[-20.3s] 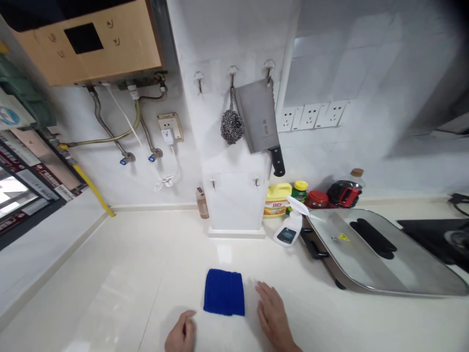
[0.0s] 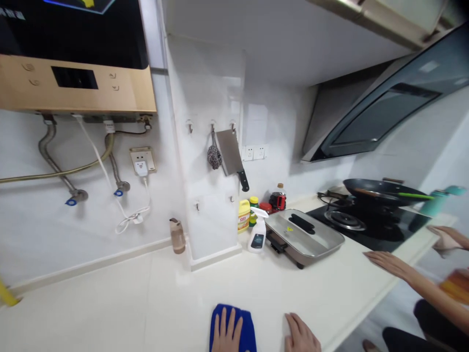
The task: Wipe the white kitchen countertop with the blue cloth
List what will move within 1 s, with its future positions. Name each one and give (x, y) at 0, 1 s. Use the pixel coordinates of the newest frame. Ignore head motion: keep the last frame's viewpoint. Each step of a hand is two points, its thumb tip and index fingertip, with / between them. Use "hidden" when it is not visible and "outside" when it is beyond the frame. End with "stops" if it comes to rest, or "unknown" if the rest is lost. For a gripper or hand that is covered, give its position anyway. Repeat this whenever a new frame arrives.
left hand: outside/(240, 317) (229, 319)/(229, 304)

